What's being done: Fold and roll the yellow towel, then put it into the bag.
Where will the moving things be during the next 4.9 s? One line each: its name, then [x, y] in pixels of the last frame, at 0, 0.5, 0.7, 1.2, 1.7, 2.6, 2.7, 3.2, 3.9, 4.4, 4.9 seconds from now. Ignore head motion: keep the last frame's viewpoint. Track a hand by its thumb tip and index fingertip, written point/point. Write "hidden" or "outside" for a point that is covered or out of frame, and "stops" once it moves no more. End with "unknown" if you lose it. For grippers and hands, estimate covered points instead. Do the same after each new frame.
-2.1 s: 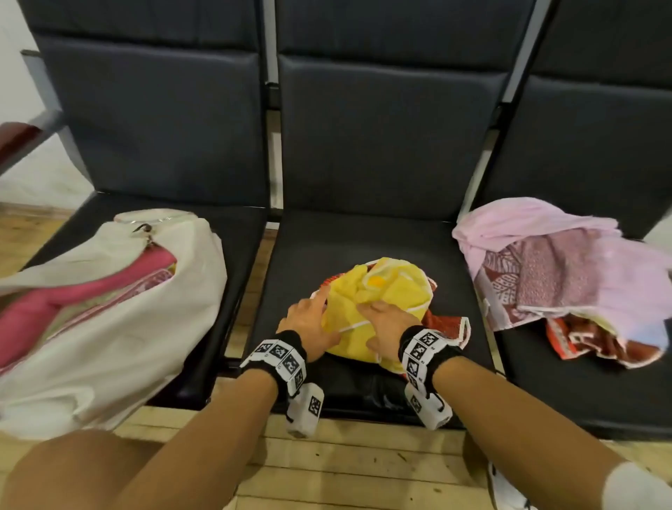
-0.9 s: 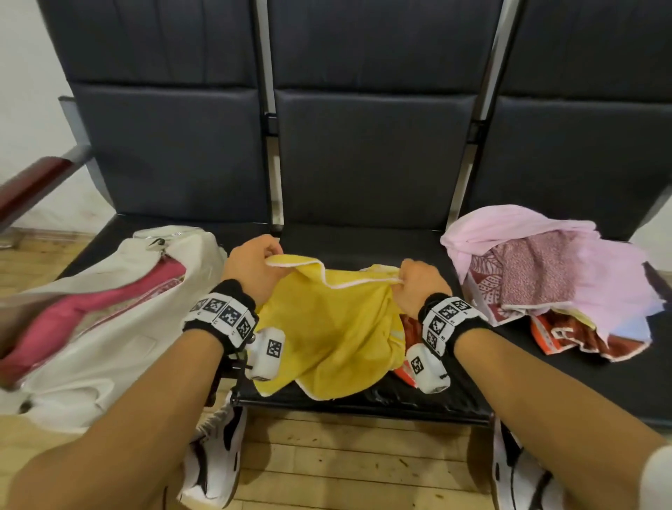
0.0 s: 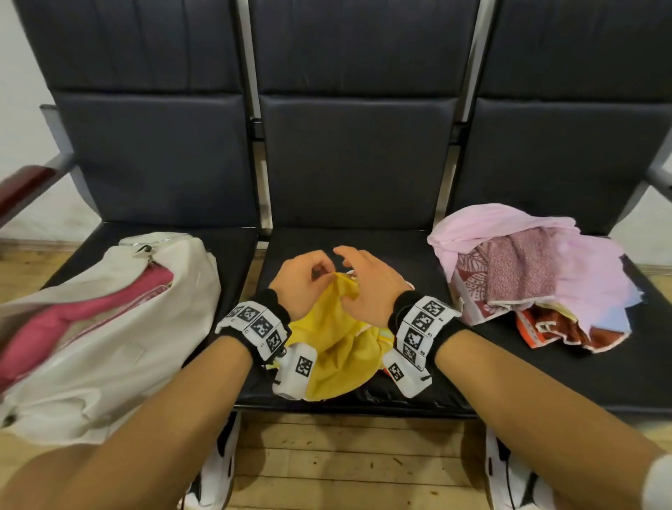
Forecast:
yellow towel: [334, 339] [335, 319] [334, 287] [335, 171] [344, 218] [342, 244] [336, 262] [336, 314] stops
left hand: [331, 277]/[334, 276] [303, 275]/[291, 276] [261, 221]/[253, 228] [188, 23]/[202, 33] [266, 106]/[273, 101] [266, 248]/[272, 248] [265, 288]/[270, 289] [264, 388]/[265, 391] [255, 389]/[250, 395] [286, 408]/[296, 398] [279, 394]/[290, 375]
right hand: [344, 294]/[336, 254] [385, 231]/[378, 235] [395, 206]/[399, 203] [447, 17]/[445, 34] [419, 112]/[408, 112] [405, 243]/[419, 256] [403, 290]/[411, 296] [406, 382]/[411, 385] [398, 382]/[403, 377] [408, 400]/[393, 387] [408, 388]/[393, 379]

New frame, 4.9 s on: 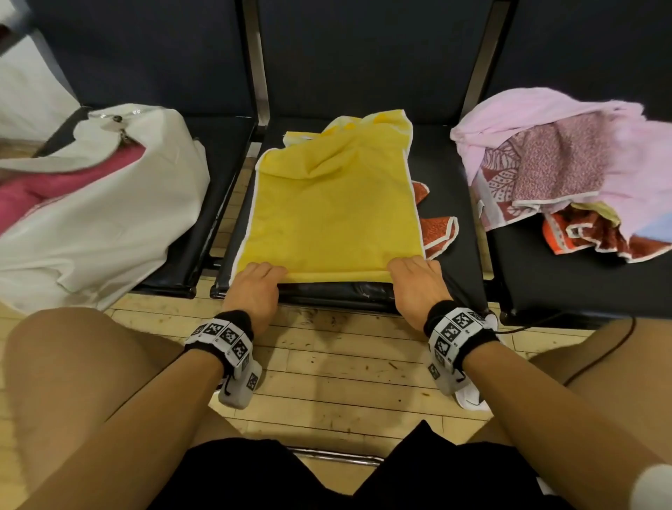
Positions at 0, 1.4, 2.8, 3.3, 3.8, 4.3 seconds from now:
left hand: [270, 285]/[283, 269] [277, 285]/[284, 274] [285, 283]/[292, 280] [286, 281]/[291, 271] [283, 282]/[294, 277] [291, 273]/[290, 273]
right hand: [409, 285]/[394, 277] [398, 287]/[384, 276] [401, 296]/[389, 287] [403, 290]/[389, 277] [399, 294]/[386, 288] [396, 284]/[385, 277]

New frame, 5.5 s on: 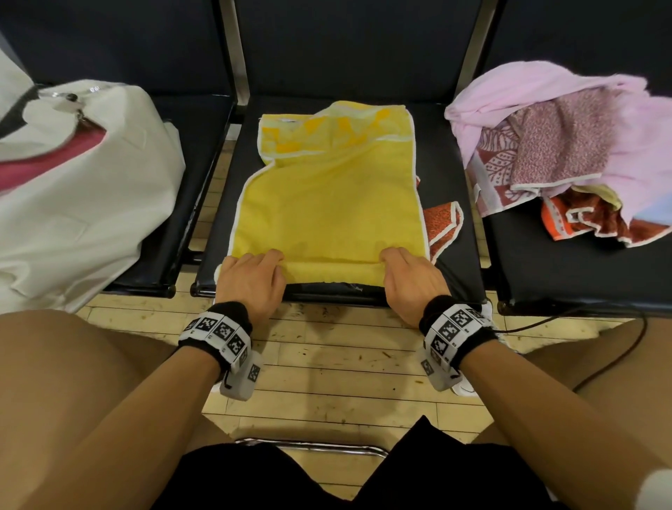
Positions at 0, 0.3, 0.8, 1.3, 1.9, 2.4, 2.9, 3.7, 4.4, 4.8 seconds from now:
yellow towel: [331, 198] [331, 196] [332, 194] [331, 199] [328, 201] [329, 205] [328, 204] [327, 208] [323, 230] [323, 230]
left hand: [279, 269]/[279, 264] [269, 274]/[280, 266] [284, 266]/[283, 263] [278, 268]/[283, 267] [283, 266]/[281, 261] [267, 278]/[286, 264] [288, 274]/[285, 263] [297, 276]/[291, 265] [282, 271]/[284, 263] [278, 271]/[283, 268]
right hand: [392, 269]/[383, 259] [396, 284]/[377, 275] [392, 275]/[381, 264] [400, 284]/[378, 272] [394, 267]/[385, 260] [399, 284]/[376, 270] [389, 272]/[381, 259] [382, 277]/[383, 260] [389, 276]/[384, 272] [385, 287]/[372, 279]

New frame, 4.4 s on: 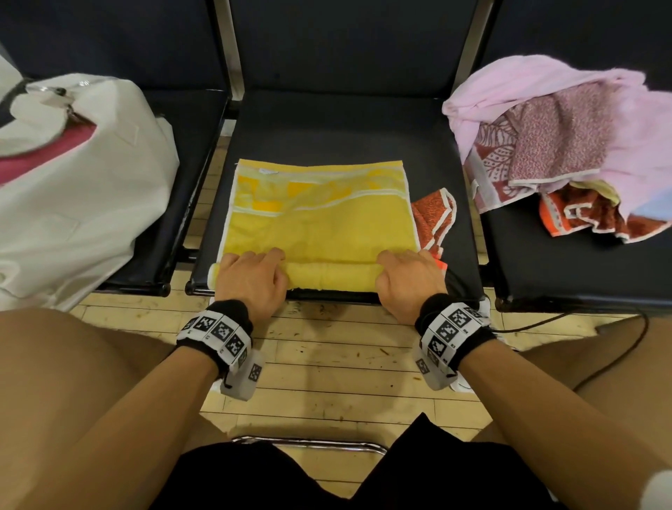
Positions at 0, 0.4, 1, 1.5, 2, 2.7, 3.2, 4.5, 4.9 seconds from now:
yellow towel: [319, 227] [320, 227] [320, 234] [319, 233] [319, 238] [316, 228] [319, 233] [320, 268] [318, 267]
left hand: [278, 268]/[280, 261] [274, 269]/[280, 266] [284, 273]/[285, 264] [272, 280]/[282, 268] [285, 269]/[285, 258] [289, 270]/[285, 249] [277, 258]/[282, 243] [287, 277]/[288, 264] [289, 269]/[290, 270]
right hand: [386, 273]/[382, 269] [382, 284]/[369, 277] [379, 269]/[373, 258] [375, 280]/[369, 263] [376, 265]/[369, 254] [377, 261]/[375, 244] [391, 253]/[380, 241] [372, 276]/[371, 265] [363, 289]/[360, 278]

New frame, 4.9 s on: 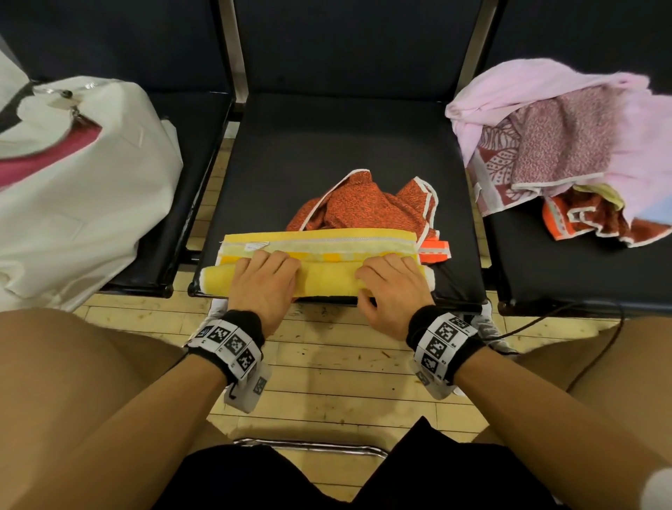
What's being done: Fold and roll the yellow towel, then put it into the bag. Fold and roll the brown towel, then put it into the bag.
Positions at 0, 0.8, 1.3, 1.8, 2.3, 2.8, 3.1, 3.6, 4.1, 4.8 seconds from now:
yellow towel: [320, 269] [326, 270] [324, 266] [315, 256] [221, 153] [90, 122] [57, 143] [17, 193] [28, 181] [5, 188]
left hand: [291, 272]/[293, 272] [305, 271]/[303, 261] [310, 271]/[297, 241] [291, 274]/[272, 253] [185, 157]/[149, 148] outside/[2, 125] outside outside outside [223, 178]/[188, 116]
right hand: [365, 292]/[362, 280] [375, 270]/[366, 262] [355, 283]/[372, 259] [356, 260]/[367, 253] [252, 140]/[280, 131] [51, 57]/[110, 64] [16, 81]/[44, 83] [18, 178]/outside [26, 144]/[12, 128] [251, 156]/[242, 132]

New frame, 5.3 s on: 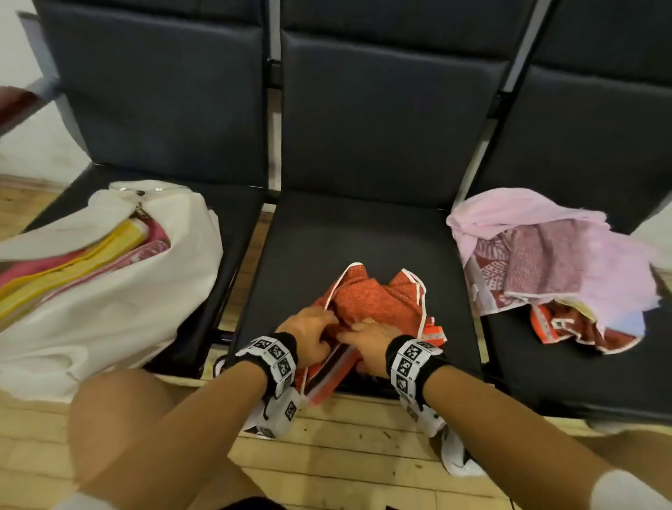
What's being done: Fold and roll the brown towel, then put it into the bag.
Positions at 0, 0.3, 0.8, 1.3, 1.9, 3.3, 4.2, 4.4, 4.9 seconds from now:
brown-orange towel with leaf border: [370, 313] [360, 309] [357, 294] [352, 285] [378, 210] [370, 209] [353, 269] [350, 272] [350, 277]
left hand: [330, 345]/[338, 325] [317, 324]/[296, 318] [373, 339]/[357, 314] [304, 244]/[302, 235] [276, 64]/[285, 56] [300, 205]/[302, 208] [281, 350]/[281, 356] [271, 354]/[278, 345] [278, 361]/[276, 355]
right hand: [354, 364]/[337, 341] [380, 339]/[371, 332] [361, 310]/[370, 317] [400, 281]/[403, 280] [539, 90]/[544, 108] [457, 210]/[447, 214] [425, 358]/[414, 355] [415, 365]/[411, 357] [413, 368]/[412, 369]

